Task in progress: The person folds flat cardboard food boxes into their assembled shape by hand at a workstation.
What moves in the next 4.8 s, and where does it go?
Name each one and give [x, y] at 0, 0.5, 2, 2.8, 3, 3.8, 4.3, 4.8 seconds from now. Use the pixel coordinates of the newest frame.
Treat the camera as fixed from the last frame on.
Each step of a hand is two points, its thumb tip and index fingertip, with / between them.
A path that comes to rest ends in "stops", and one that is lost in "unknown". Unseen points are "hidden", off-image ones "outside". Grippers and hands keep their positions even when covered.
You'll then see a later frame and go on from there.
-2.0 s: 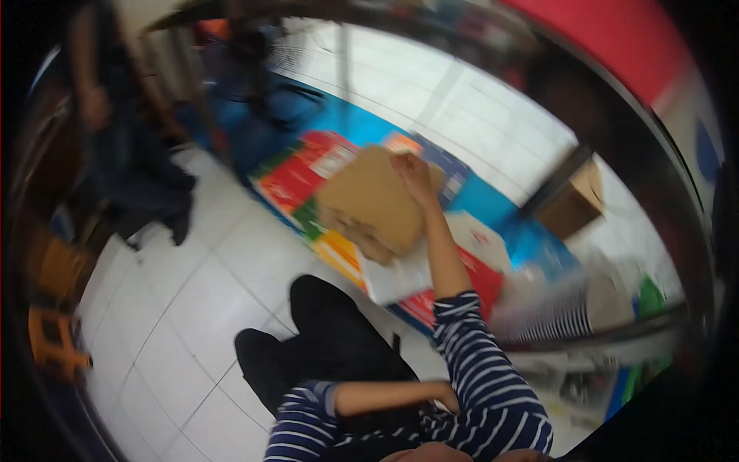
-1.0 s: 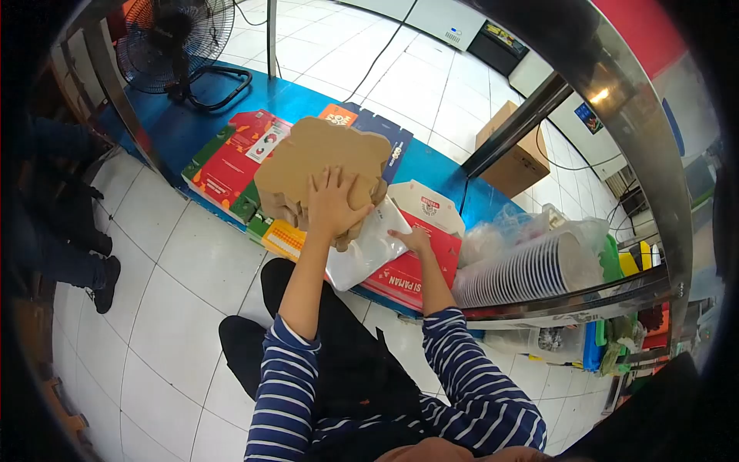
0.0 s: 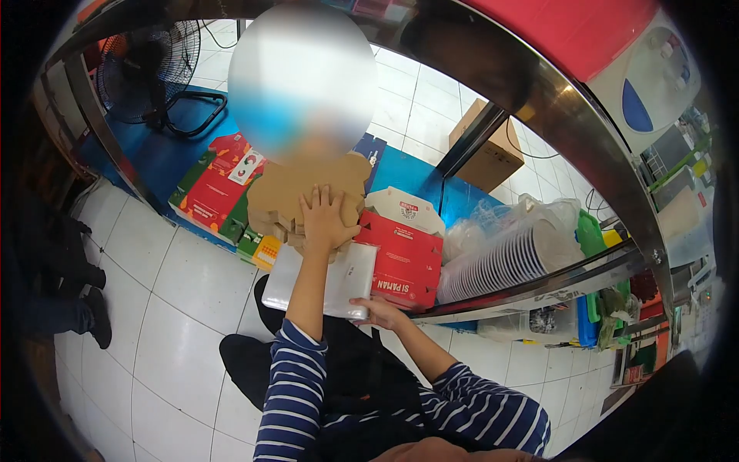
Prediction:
stack of flat red and white food boxes: [402, 248] [402, 248] [402, 248] [402, 248] [402, 248] [394, 251] [395, 265] [387, 317]
flat pack of white plastic bags: [329, 280] [325, 299] hidden hidden hidden hidden hidden hidden
left hand: [356, 228]/[340, 191] [358, 232]/[341, 195] [342, 247]/[328, 220] [342, 249]/[325, 222] [343, 250]/[326, 224] [344, 250]/[327, 225] [352, 252]/[332, 222] [402, 326]/[385, 300]
right hand: [352, 295]/[350, 295] [334, 307]/[330, 304] [500, 342]/[488, 344] [377, 225]/[384, 218] [383, 202]/[395, 191] [387, 184]/[400, 186] [415, 210]/[416, 198] [437, 322]/[432, 293]

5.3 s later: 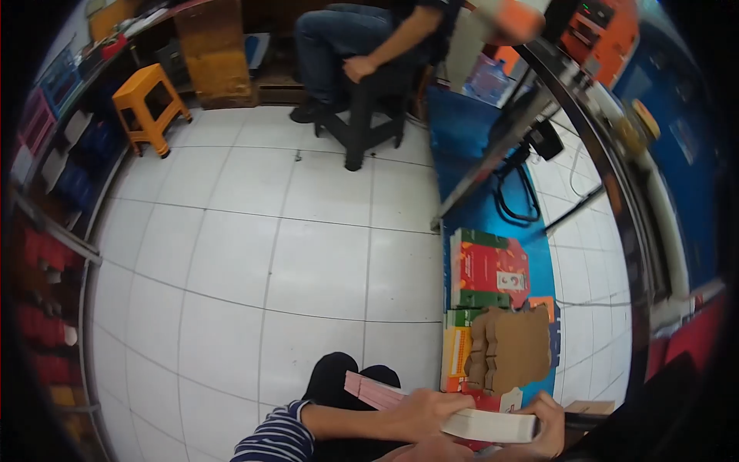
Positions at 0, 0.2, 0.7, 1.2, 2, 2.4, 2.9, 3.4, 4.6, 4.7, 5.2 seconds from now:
stack of flat red and white food boxes: [445, 413] [401, 401] [238, 168] [173, 61] outside outside [267, 23] [266, 31] outside outside outside
left hand: [459, 437]/[468, 413] [427, 440]/[436, 397] [151, 163]/[186, 156] [112, 56]/[130, 58] outside outside outside outside outside outside outside
right hand: [504, 443]/[519, 410] [503, 439]/[523, 391] outside outside outside outside [245, 17]/[245, 31] [243, 28]/[243, 41] outside outside outside

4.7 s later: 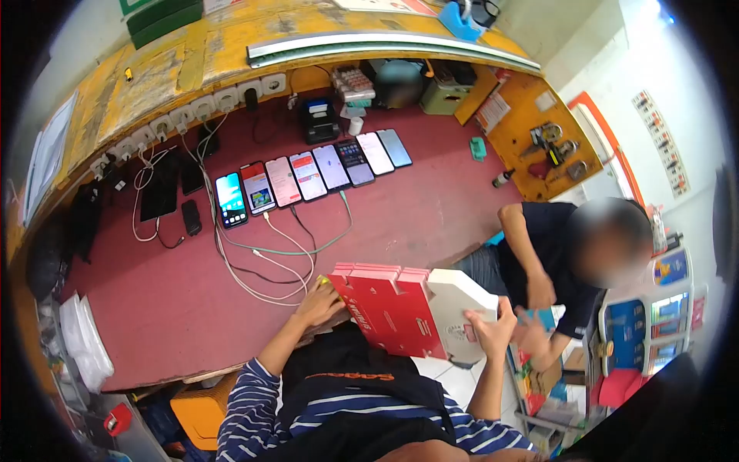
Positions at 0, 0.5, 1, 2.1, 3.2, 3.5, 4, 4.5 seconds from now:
stack of flat red and white food boxes: [410, 312] [405, 297] [319, 331] [356, 280] stops
yellow highlighter: [322, 281] [283, 315] [148, 292] stops
left hand: [342, 304]/[343, 288] [277, 324]/[278, 310] [239, 288]/[247, 285] [304, 268]/[301, 252] [244, 326]/[239, 329] [284, 312]/[285, 308] [303, 314]/[291, 301] [301, 307]/[290, 300]
right hand: [469, 313]/[488, 306] [441, 309]/[470, 282] [345, 351]/[378, 318] [395, 235]/[405, 229] [335, 288]/[338, 284] [305, 312]/[308, 299] [310, 311]/[314, 302] [309, 312]/[313, 303]

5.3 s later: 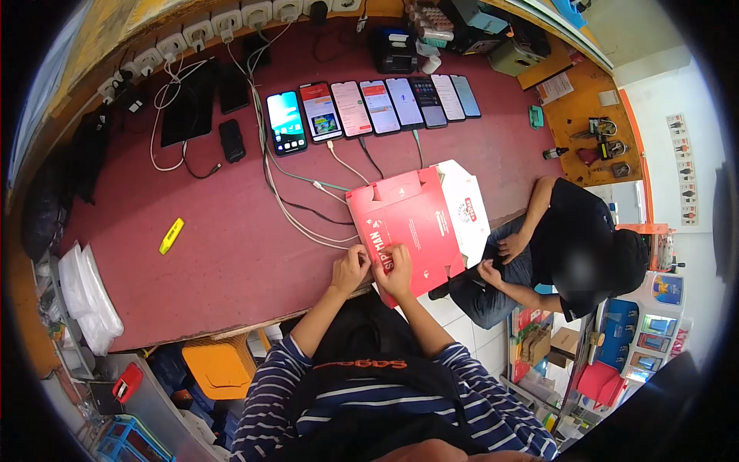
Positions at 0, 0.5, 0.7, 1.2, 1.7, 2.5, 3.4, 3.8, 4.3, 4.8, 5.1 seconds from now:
stack of flat red and white food boxes: [417, 229] [417, 229] [417, 229] [417, 229] [417, 227] [418, 228] [427, 224] [427, 224] [433, 230] [444, 228] [438, 231]
left hand: [366, 257]/[359, 248] [363, 265]/[358, 256] [368, 272]/[362, 260] [360, 262]/[359, 256] [362, 260]/[360, 260] [316, 292]/[322, 297] [452, 252]/[438, 241] [461, 242]/[453, 223] [485, 222]/[492, 198] [498, 221]/[512, 194] [503, 226]/[518, 198]
right hand: [379, 260]/[386, 252] [381, 260]/[387, 252] [384, 258]/[389, 252] [380, 262]/[377, 255] [373, 257]/[368, 251] [372, 259]/[371, 257] [483, 207]/[486, 205] [497, 192]/[496, 194] [504, 201]/[503, 201] [513, 198]/[499, 196] [498, 207]/[486, 211]

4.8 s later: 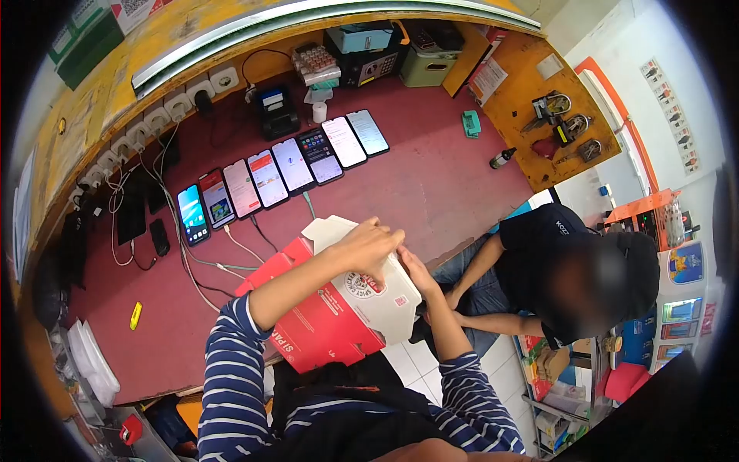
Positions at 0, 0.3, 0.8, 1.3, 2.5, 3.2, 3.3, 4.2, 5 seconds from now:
stack of flat red and white food boxes: [335, 295] [331, 298] [328, 293] [301, 301] [301, 301] [301, 301] [301, 301] [330, 294] [391, 253]
left hand: [378, 283]/[390, 248] [377, 292]/[390, 255] [386, 269]/[394, 235] [302, 331]/[301, 321] [182, 432]/[182, 433] [169, 350]/[172, 348] [170, 349]/[173, 349] [251, 365]/[252, 357] [344, 279]/[331, 269]
right hand: [407, 247]/[393, 248] [392, 261]/[380, 268] [417, 335]/[412, 335] [315, 318]/[300, 314] [179, 420]/[187, 423] [182, 393]/[185, 389] [185, 393]/[188, 389] [405, 265]/[415, 275] [474, 252]/[466, 261]

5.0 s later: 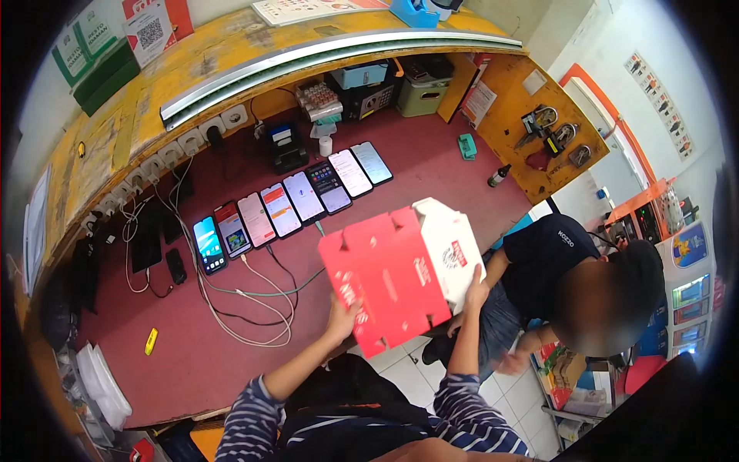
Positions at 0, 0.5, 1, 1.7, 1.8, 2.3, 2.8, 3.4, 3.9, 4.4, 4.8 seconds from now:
stack of flat red and white food boxes: [402, 273] [410, 252] [404, 246] stops
thin bundle of flat red and white food boxes: hidden hidden [421, 243] [410, 257] [411, 254] [334, 282] [183, 378] [153, 395] [144, 389] [143, 387] [138, 380]
left hand: [360, 299]/[347, 291] [379, 270]/[360, 265] [391, 255]/[385, 249] [377, 266]/[348, 250] [379, 261]/[350, 246] [232, 275]/[236, 258] [136, 342]/[138, 330] [160, 398]/[127, 370] [141, 387]/[128, 366] stops
right hand: [479, 265]/[472, 275] [452, 252]/[476, 257] [455, 264]/[480, 261] [453, 236]/[471, 230] [455, 230]/[473, 225] [427, 291]/[429, 278] [241, 421]/[229, 411] [228, 445]/[212, 418] [145, 392]/[146, 383] [148, 393]/[149, 383] [147, 384]/[141, 380]

